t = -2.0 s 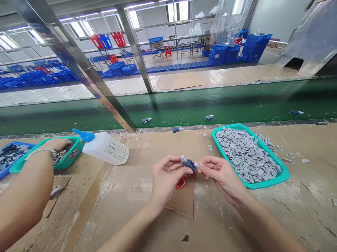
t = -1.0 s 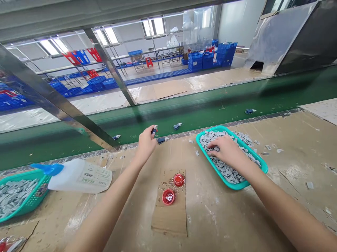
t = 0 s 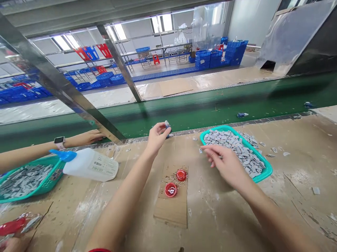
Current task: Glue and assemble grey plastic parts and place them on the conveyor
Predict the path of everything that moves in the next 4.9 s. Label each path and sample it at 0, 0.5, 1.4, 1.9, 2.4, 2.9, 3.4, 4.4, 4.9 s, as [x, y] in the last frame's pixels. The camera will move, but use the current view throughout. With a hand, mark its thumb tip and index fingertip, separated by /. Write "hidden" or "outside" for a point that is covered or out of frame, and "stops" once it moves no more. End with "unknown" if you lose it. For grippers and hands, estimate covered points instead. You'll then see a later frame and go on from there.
blue-grey plastic assembly: [141, 130] [126, 133] [126, 133] [126, 133] [126, 133] hidden hidden hidden hidden
blue-grey plastic assembly: [167, 126] [129, 178] [162, 183] [169, 173] [157, 124] [136, 131] [109, 139] stops
blue-grey plastic assembly: [242, 115] [242, 115] [242, 115] [242, 115] [242, 115] [242, 115] [242, 115] [148, 174] [164, 191]
small grey plastic piece: [201, 149] [181, 176] [181, 178] [181, 174] hidden hidden hidden hidden hidden
left hand: [171, 129]/[170, 125] [158, 166]/[152, 162] [180, 182]/[173, 177] [185, 182]/[180, 165] [156, 129]/[160, 123] [167, 134]/[168, 132] [179, 125]/[180, 123] [158, 177]/[150, 170] [175, 192]/[165, 186]
right hand: [208, 150]/[203, 150] [180, 175]/[185, 179] [181, 177]/[186, 181] [183, 174]/[189, 174] [215, 150]/[215, 148] [224, 148]/[222, 149] [219, 149]/[220, 153] [180, 176]/[185, 178] [184, 180]/[188, 183]

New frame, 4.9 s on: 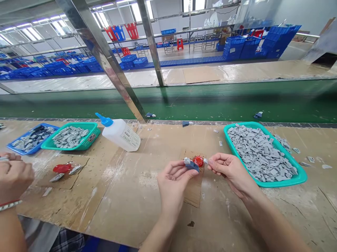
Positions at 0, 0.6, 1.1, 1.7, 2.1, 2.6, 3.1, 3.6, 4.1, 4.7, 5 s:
blue-grey plastic assembly: [191, 165] [215, 161] [286, 126] [210, 108] [170, 106] stops
blue-grey plastic assembly: [186, 123] [186, 123] [186, 123] [187, 121] [188, 120] [182, 127] [191, 151] [198, 156] [209, 145] [193, 108] [178, 112]
small grey plastic piece: hidden hidden hidden hidden [241, 140] [200, 157] [206, 153] [202, 159] [209, 151] hidden hidden
left hand: [197, 170]/[187, 163] [206, 172]/[197, 166] [211, 152]/[213, 137] [192, 112]/[195, 106] [187, 121]/[188, 120] [180, 132]/[183, 129] [192, 154]/[187, 147] [200, 162]/[194, 156] [210, 154]/[206, 143] [187, 113]/[193, 108] [188, 112]/[190, 107]
right hand: [207, 161]/[209, 166] [208, 168]/[212, 171] [233, 150]/[232, 146] [247, 149]/[245, 147] [242, 142]/[239, 142] [201, 156]/[202, 160] [208, 152]/[207, 157] [202, 158]/[205, 163] [215, 149]/[214, 154] [248, 139]/[244, 136] [237, 138]/[238, 140]

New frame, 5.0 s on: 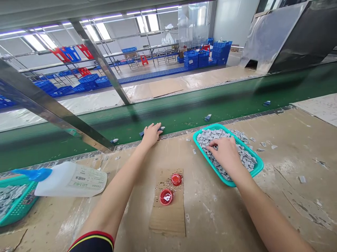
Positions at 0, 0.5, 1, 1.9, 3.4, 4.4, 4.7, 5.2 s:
blue-grey plastic assembly: [143, 133] [138, 133] [138, 176] [163, 202] [168, 126] [124, 147] stops
blue-grey plastic assembly: [207, 118] [207, 118] [207, 118] [207, 118] [207, 118] [132, 162] [115, 221] [152, 212]
small grey plastic piece: hidden [199, 151] [177, 181] [178, 193] hidden hidden hidden hidden
small grey plastic piece: hidden hidden hidden hidden hidden [177, 182] [176, 183] [175, 191]
left hand: [160, 130]/[161, 124] [141, 134]/[141, 131] [138, 179]/[135, 169] [169, 204]/[160, 193] [167, 132]/[168, 120] [146, 166]/[140, 156] [140, 209]/[130, 200] [167, 208]/[157, 199]
right hand: [208, 146]/[210, 147] [201, 152]/[204, 152] [177, 182]/[180, 183] [179, 192]/[184, 196] [204, 146]/[204, 146] [176, 184]/[180, 185] [175, 184]/[181, 185] [176, 192]/[180, 193]

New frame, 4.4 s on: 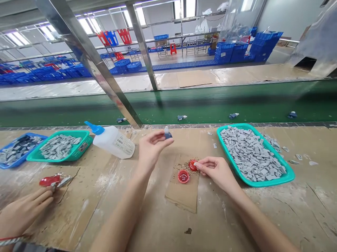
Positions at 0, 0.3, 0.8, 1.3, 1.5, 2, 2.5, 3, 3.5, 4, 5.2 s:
blue-grey plastic assembly: [167, 133] [156, 170] [177, 178] [190, 181] [197, 175] [184, 123] [186, 110] [165, 112] [119, 117] stops
blue-grey plastic assembly: [233, 115] [233, 115] [233, 115] [233, 115] [233, 115] [233, 115] [233, 115] [203, 110] [198, 138] [172, 169] [153, 171]
small grey plastic piece: [195, 164] [194, 165] [196, 169] [197, 178] [199, 176] [179, 128] hidden hidden hidden hidden hidden
left hand: [173, 142]/[167, 132] [165, 174]/[156, 164] [188, 179]/[178, 171] [196, 183]/[191, 176] [200, 180]/[196, 172] [181, 127]/[184, 121] [186, 115]/[187, 110] [193, 118]/[191, 116] [182, 150]/[174, 139] [175, 174]/[166, 165] [163, 174]/[156, 165]
right hand: [195, 164]/[197, 167] [194, 164]/[197, 168] [198, 169]/[199, 172] [198, 178]/[202, 181] [198, 176]/[202, 177] [235, 149]/[232, 148] [236, 148]/[234, 150] [238, 151]/[239, 151] [242, 154]/[239, 153] [239, 148]/[237, 149] [204, 166]/[204, 164]

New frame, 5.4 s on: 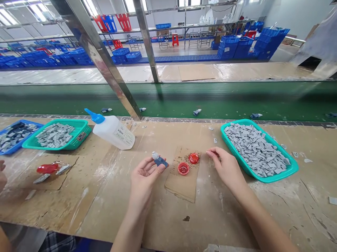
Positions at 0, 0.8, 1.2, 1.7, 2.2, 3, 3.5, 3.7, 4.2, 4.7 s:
blue-grey plastic assembly: [160, 160] [169, 165] [184, 167] [195, 150] [193, 97] [189, 99] stops
blue-grey plastic assembly: [197, 112] [197, 112] [197, 112] [197, 112] [197, 112] [163, 104] [164, 105] [186, 115] [189, 131] [189, 131]
blue-grey plastic assembly: [256, 115] [256, 115] [256, 115] [256, 115] [256, 115] [256, 115] [256, 115] [256, 115] [189, 111] [190, 141]
small grey plastic piece: [207, 152] [197, 158] [191, 169] [194, 156] hidden hidden hidden hidden hidden hidden
small grey plastic piece: hidden hidden hidden hidden hidden hidden [222, 149] [205, 151] [194, 154] [206, 152]
left hand: [165, 164]/[159, 156] [177, 169]/[172, 161] [190, 173]/[184, 163] [196, 158]/[195, 143] [175, 114]/[179, 103] [166, 106]/[164, 103] [171, 107]/[168, 103] [187, 117]/[185, 117] [186, 114]/[189, 112] [188, 149]/[180, 142]
right hand: [207, 153]/[205, 155] [197, 156]/[213, 157] [192, 166]/[209, 164] [202, 153]/[209, 158] [257, 143]/[251, 139] [238, 131]/[236, 136] [225, 147]/[224, 150] [208, 149]/[207, 152] [195, 154]/[197, 158] [209, 151]/[208, 155]

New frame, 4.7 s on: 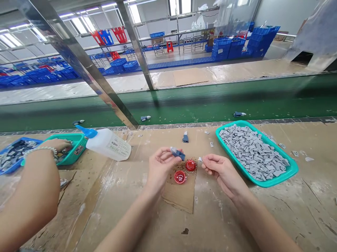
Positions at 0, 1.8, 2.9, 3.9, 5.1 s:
blue-grey plastic assembly: [178, 153] [195, 138] [152, 117] stops
blue-grey plastic assembly: [239, 114] [239, 114] [194, 116] [165, 180] [199, 150]
small grey plastic piece: hidden hidden [226, 149] [191, 165] [189, 155]
left hand: [181, 158]/[174, 151] [189, 140]/[191, 135] [191, 117]/[194, 117] [175, 177]/[168, 169] [191, 158]/[189, 144]
right hand: [203, 159]/[203, 163] [237, 145]/[237, 148] [228, 149]/[226, 150] [192, 165]/[195, 167] [229, 152]/[226, 151]

